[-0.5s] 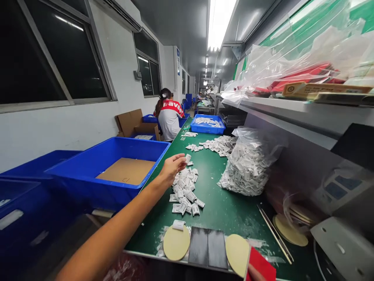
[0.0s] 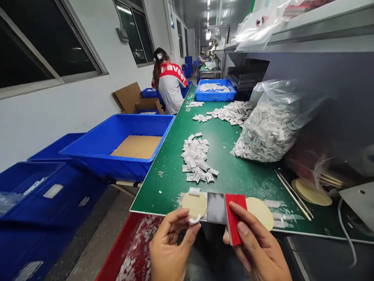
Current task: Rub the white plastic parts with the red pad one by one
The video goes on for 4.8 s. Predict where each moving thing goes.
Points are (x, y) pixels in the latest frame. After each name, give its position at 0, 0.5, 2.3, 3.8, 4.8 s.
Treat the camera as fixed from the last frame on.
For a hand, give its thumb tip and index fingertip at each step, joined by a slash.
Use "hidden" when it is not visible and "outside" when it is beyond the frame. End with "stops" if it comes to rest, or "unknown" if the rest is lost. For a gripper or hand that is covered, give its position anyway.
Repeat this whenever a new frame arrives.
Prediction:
red sanding pad: (236, 218) (230, 200) (224, 240) (239, 241) (236, 220)
curved white plastic part: (195, 220) (193, 234) (208, 264) (202, 242) (203, 247)
left hand: (202, 219)/(186, 211) (193, 232)/(170, 221) (208, 244)/(209, 235) (199, 240)/(199, 239) (207, 240)/(201, 243)
right hand: (241, 226)/(229, 209) (231, 211)/(223, 197) (249, 257)/(216, 237) (242, 237)/(226, 226) (225, 213)/(214, 204)

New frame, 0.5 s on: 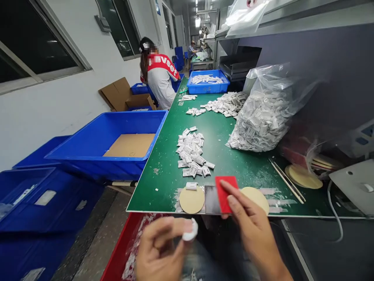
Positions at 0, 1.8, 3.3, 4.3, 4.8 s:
red sanding pad: (227, 194) (222, 236) (236, 234) (233, 213) (235, 223)
curved white plastic part: (191, 231) (207, 259) (200, 238) (201, 243) hidden
left hand: (190, 229)/(166, 220) (206, 240)/(208, 230) (198, 236)/(197, 236) (205, 235)/(199, 239) unknown
right hand: (229, 205)/(220, 191) (247, 251)/(214, 233) (240, 230)/(224, 220) (223, 208)/(211, 199) (233, 228)/(225, 217)

